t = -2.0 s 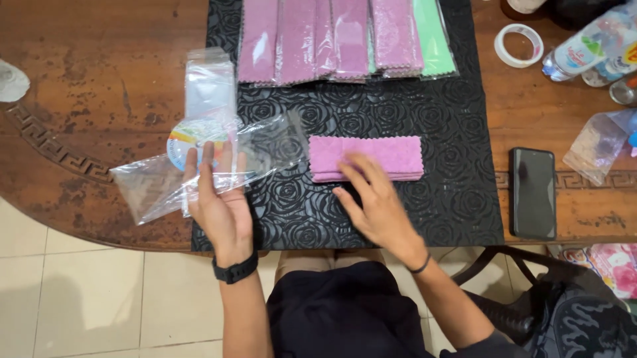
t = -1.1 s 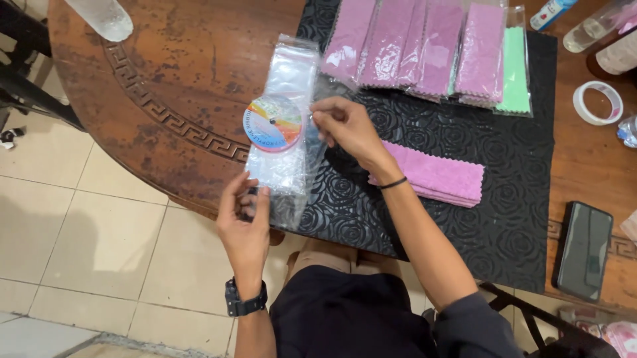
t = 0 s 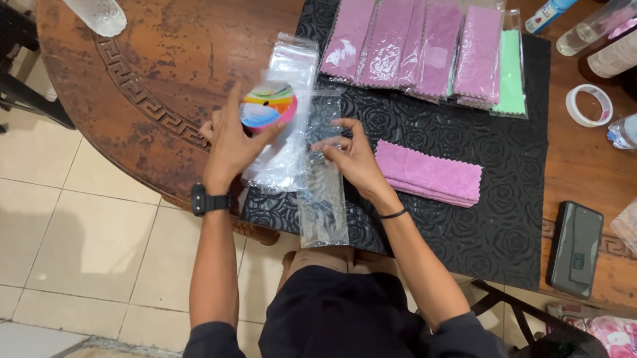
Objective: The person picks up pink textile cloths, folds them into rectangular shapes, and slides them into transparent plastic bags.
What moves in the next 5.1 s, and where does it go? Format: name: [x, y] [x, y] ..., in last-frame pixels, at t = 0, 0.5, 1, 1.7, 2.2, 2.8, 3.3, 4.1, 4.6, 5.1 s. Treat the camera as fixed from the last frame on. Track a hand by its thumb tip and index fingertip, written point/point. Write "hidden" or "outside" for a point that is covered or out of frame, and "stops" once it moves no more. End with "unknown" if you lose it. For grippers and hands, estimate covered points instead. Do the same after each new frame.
pink ribbon spool with colorful label: [268, 107] [256, 94] [261, 115] stops
clear plastic bag: [321, 167] [284, 131] [280, 123] [286, 116] stops
clear plastic bag: [348, 33] [348, 33] [348, 33] [348, 33] [352, 22] [360, 14] [442, 141] [422, 162] [404, 166] [402, 166]
folded pink cloth: [347, 39] [347, 39] [347, 39] [347, 39] [349, 30] [353, 31] [425, 151] [393, 162] [381, 159] [388, 163]
left hand: [285, 128]/[239, 88] [269, 107]/[215, 75] [280, 145]/[235, 87] [343, 84]/[340, 70] [344, 38]/[324, 32] [348, 33]/[340, 18] [421, 163]/[422, 134] [411, 166]/[399, 140] [392, 169]/[386, 146] [407, 175]/[398, 148]
right hand: [326, 149]/[333, 125] [299, 121]/[317, 84] [302, 111]/[305, 105] [470, 139]/[469, 128] [494, 215]/[494, 206] [494, 204]/[492, 196] [459, 137]/[463, 112] [449, 175]/[462, 151] [463, 185]/[465, 173] [456, 182]/[460, 179]

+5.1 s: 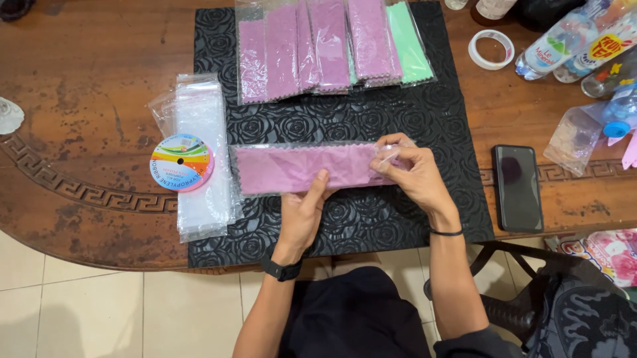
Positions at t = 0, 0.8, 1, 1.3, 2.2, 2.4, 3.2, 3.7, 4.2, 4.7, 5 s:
clear plastic bag: [318, 167] [264, 163] [223, 172] [193, 187] [185, 196] [200, 196] [233, 174] [245, 166] [235, 188] [239, 196] [239, 193]
folded pink cloth: [305, 168] [352, 156] stops
left hand: [325, 173]/[311, 150] [267, 159]/[264, 145] [245, 165]/[239, 149] [209, 179]/[197, 161] [189, 183]/[177, 166] [204, 179]/[193, 163] [191, 244]/[141, 243] [182, 234]/[179, 219] [206, 205]/[191, 185] [185, 191]/[151, 161] [197, 190]/[144, 145]
right hand: [371, 166]/[373, 162] [402, 148]/[403, 146] [402, 151]/[402, 147] [403, 151]/[406, 145] [305, 216]/[299, 202] [256, 228]/[255, 191] [240, 131]/[245, 126] [216, 149]/[222, 143] [226, 156]/[230, 142] [234, 167]/[233, 139] [234, 168]/[226, 157]

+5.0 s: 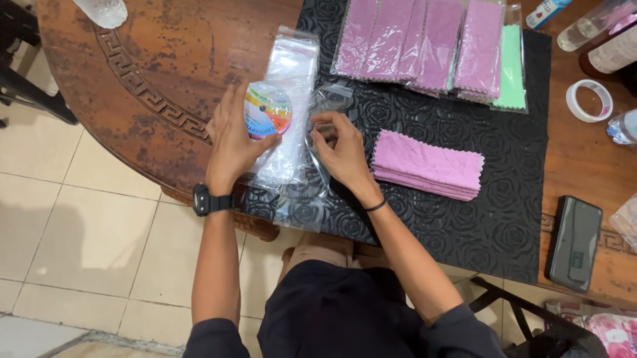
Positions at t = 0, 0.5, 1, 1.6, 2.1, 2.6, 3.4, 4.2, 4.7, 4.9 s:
pink ribbon spool with colorful label: [264, 109] [261, 96] [263, 104] [262, 107] [262, 115] [266, 117] stops
clear plastic bag: [314, 157] [301, 152] [289, 137] [281, 128] [287, 112] stops
left hand: [277, 141]/[246, 81] [279, 110]/[241, 69] [282, 132]/[233, 75] [280, 133]/[241, 80] [280, 144]/[247, 87] [289, 149]/[257, 88] [424, 162]/[420, 150] outside [538, 171]/[540, 177] [607, 345]/[610, 353]
right hand: [316, 133]/[313, 119] [305, 131]/[301, 117] [284, 128]/[296, 106] [292, 127]/[299, 100] [298, 127]/[295, 117] [312, 139]/[313, 113] [482, 84]/[484, 77] [477, 89]/[478, 87] [482, 98]/[480, 94] [486, 96]/[485, 93]

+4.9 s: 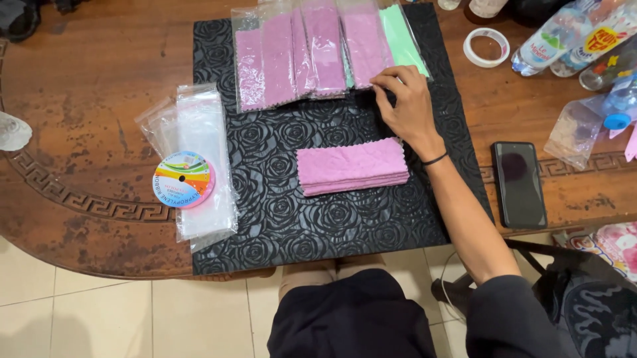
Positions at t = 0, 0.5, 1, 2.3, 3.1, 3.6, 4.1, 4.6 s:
clear plastic bag: [365, 41] [368, 45] [360, 84] [353, 139] [318, 159] [349, 120] [323, 144] [295, 130]
folded pink cloth: [367, 50] [370, 54] [363, 91] [327, 147] [295, 161] [330, 115] [309, 137] [276, 126]
left hand: [501, 300]/[508, 306] [399, 327]/[401, 334] [352, 117]/[350, 111] [329, 165]/[333, 147] [306, 159]/[302, 133] [284, 136]/[302, 139] [298, 132]/[298, 120] [286, 139]/[270, 124]
right hand: [376, 85]/[372, 83] [390, 97]/[384, 94] [393, 125]/[390, 116] [365, 146]/[364, 137] [391, 161]/[391, 113] [379, 122]/[381, 116] [376, 171]/[351, 175] [371, 150]/[369, 138]

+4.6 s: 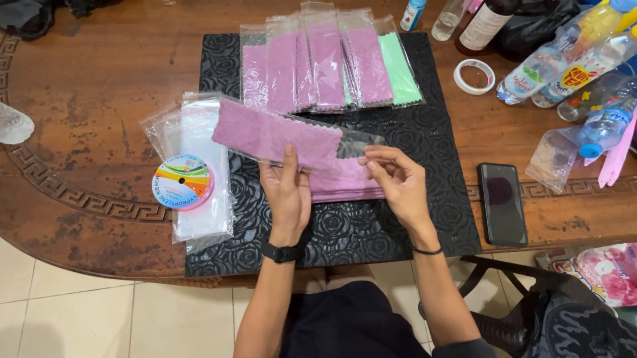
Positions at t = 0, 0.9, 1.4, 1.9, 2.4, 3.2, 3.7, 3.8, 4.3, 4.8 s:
clear plastic bag: [297, 141] [298, 144] [230, 136] [215, 137] [233, 147] [237, 158] [242, 164] [233, 163] [221, 167] [216, 166]
folded pink cloth: [278, 136] [308, 146] [336, 138] [343, 144] [339, 147] [347, 149] stops
left hand: [287, 149]/[273, 134] [287, 154]/[266, 139] [271, 140]/[247, 127] [248, 149]/[215, 142] [232, 157]/[194, 152] [229, 180]/[195, 173] [212, 271]/[237, 252] [206, 276]/[221, 274] [153, 201]/[139, 186] [202, 206]/[169, 171]
right hand: [368, 164]/[367, 153] [369, 152]/[370, 153] [384, 131]/[386, 129] [385, 139]/[387, 132] [333, 165]/[324, 155] [271, 154]/[270, 147] [239, 137]/[239, 127] [228, 144]/[232, 127] [221, 156]/[229, 112] [219, 157]/[212, 119]

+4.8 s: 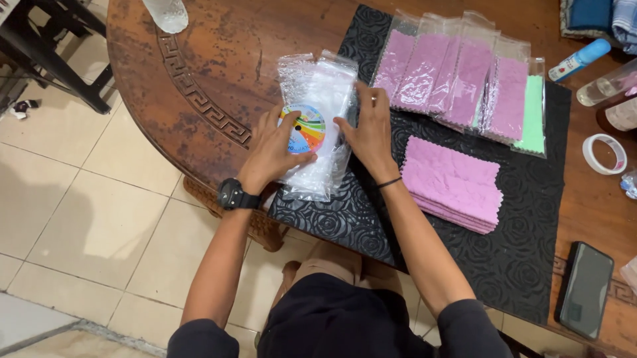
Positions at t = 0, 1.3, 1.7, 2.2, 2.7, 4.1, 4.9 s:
pink cloth in clear plastic bag: [420, 72] [420, 72] [420, 72] [425, 66] [431, 68] [456, 147] [418, 166]
left hand: [313, 159]/[299, 114] [314, 144]/[295, 109] [382, 96]/[382, 93] [420, 67]/[401, 66] [422, 68]/[417, 58] [429, 165]/[423, 162] [429, 156]/[427, 131]
right hand: [338, 121]/[356, 84] [342, 133]/[345, 122] [433, 193]/[436, 184] [493, 242]/[492, 235] [501, 244]/[498, 238] [479, 153]/[488, 142] [525, 202]/[535, 193]

